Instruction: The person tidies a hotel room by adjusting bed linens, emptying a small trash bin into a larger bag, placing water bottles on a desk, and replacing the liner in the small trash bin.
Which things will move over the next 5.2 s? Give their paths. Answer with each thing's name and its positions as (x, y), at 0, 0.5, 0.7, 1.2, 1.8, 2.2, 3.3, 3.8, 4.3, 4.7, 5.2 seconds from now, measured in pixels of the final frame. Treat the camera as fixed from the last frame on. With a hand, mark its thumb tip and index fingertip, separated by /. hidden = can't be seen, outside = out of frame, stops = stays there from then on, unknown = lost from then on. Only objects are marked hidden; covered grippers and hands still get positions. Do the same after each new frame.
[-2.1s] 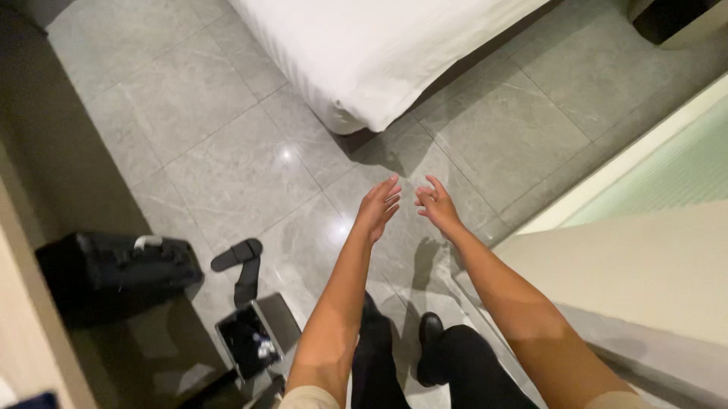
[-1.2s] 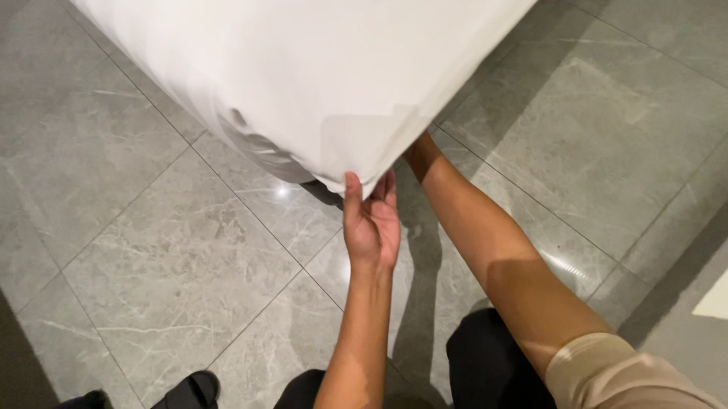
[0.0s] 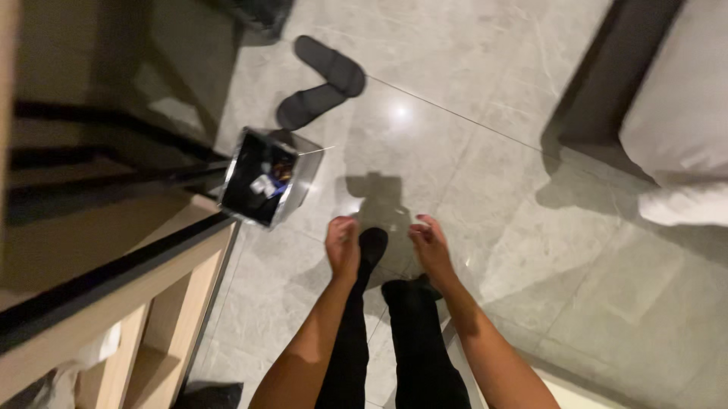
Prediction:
metal-rimmed trash bin shell: (268, 177) (292, 180) (284, 187) (353, 134) (393, 143) stops
small black trash bag: (259, 178) (259, 178) (259, 178) (259, 178) (259, 178) (259, 178) (148, 297) outside hidden hidden hidden
left hand: (354, 223)/(353, 220) (261, 219)/(266, 226) (241, 225)/(245, 233) (253, 194)/(250, 185) (352, 160)/(344, 155) (244, 215)/(241, 217) (93, 323)/(137, 282) outside unknown
right hand: (413, 228)/(419, 214) (291, 155)/(292, 143) (284, 164)/(286, 160) (387, 136)/(392, 125) (430, 149)/(432, 144) (308, 161)/(311, 137) (150, 269)/(162, 278) outside unknown

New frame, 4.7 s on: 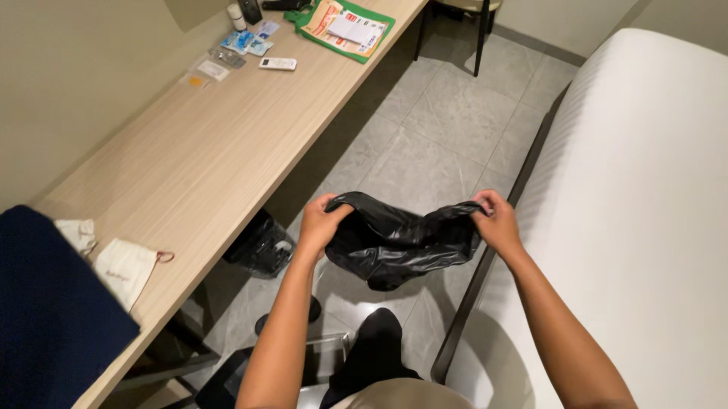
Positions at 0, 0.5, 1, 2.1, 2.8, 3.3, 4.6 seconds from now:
small black trash bag: (400, 239) (434, 110) (455, 8) outside outside (462, 70) outside
left hand: (343, 204)/(341, 200) (399, 66)/(401, 67) outside outside outside (496, 47)/(476, 74) outside
right hand: (477, 210)/(477, 203) (485, 87)/(483, 76) outside outside outside (449, 38)/(442, 55) outside

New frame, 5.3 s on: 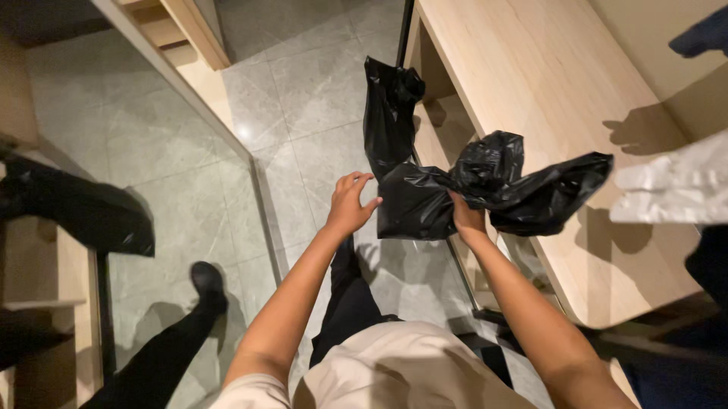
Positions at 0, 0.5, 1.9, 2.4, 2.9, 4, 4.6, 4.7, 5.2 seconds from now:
small black trash bag: (489, 191) (473, 104) (436, 85) (430, 68) (419, 35) (418, 29) (396, 88) (400, 94) (403, 106)
large black garbage bag: (389, 114) (400, 128) (380, 80) (372, 67) (382, 105) (381, 101) (374, 84) (374, 79) (384, 73)
left hand: (384, 202)/(376, 175) (385, 80)/(387, 67) (378, 57)/(375, 60) (359, 84)/(358, 65) (383, 109)/(383, 101) (412, 122)/(417, 113) (366, 87)/(368, 93) (364, 86)/(365, 93) (375, 78)/(374, 80)
right hand: (449, 193)/(452, 188) (465, 109)/(459, 110) (414, 82)/(410, 86) (423, 61)/(419, 60) (420, 36)/(414, 32) (443, 19)/(438, 17) (393, 92)/(392, 94) (388, 92)/(389, 94) (383, 112)/(385, 110)

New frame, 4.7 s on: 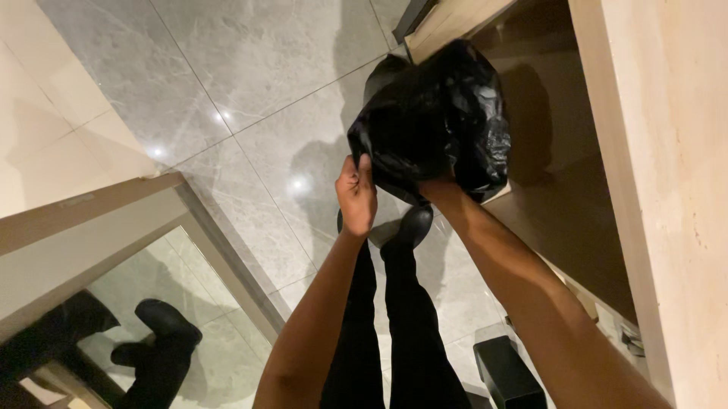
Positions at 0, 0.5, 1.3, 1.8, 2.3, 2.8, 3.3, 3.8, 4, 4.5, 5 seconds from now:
large black garbage bag: (387, 131) (414, 129) hidden hidden hidden hidden hidden hidden hidden hidden hidden
left hand: (366, 158)/(370, 169) (394, 151)/(392, 152) outside unknown
right hand: (417, 127)/(414, 116) (403, 156)/(405, 140) outside unknown

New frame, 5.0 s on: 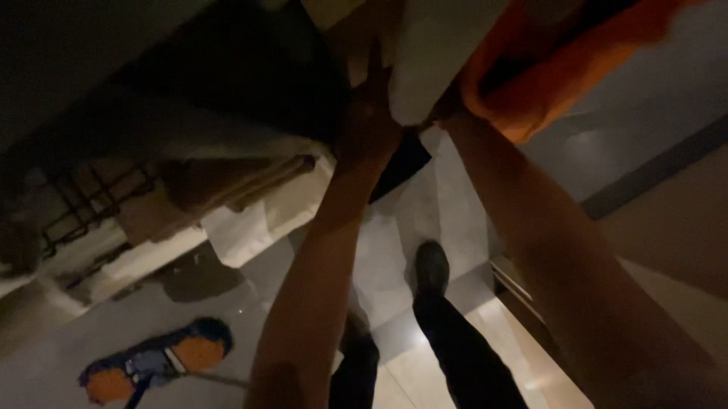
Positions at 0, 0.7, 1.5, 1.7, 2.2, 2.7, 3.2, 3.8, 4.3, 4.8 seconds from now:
folded black bin liner: (400, 162) (467, 342) outside outside outside outside outside outside outside outside
left hand: (425, 88)/(391, 30) (577, 246)/(569, 179) outside unknown
right hand: (411, 52)/(423, 32) (495, 225)/(513, 207) unknown

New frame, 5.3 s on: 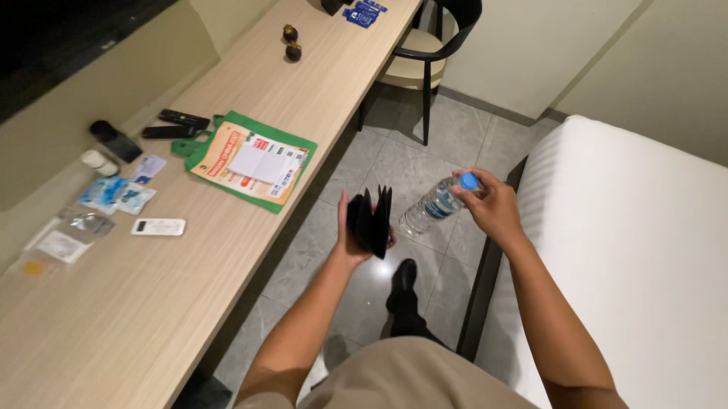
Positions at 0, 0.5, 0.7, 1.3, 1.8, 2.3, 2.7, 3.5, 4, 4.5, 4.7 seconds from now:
folded black bin liner: (370, 222) (371, 39) (364, 6) outside outside outside outside outside stops
full water bottle with blue cap: (437, 206) outside outside outside outside stops
left hand: (342, 189)/(375, 209) (358, 26)/(366, 28) outside/(360, 2) outside outside outside outside outside outside outside outside
right hand: (456, 188)/(460, 173) outside outside outside outside outside outside outside outside outside outside

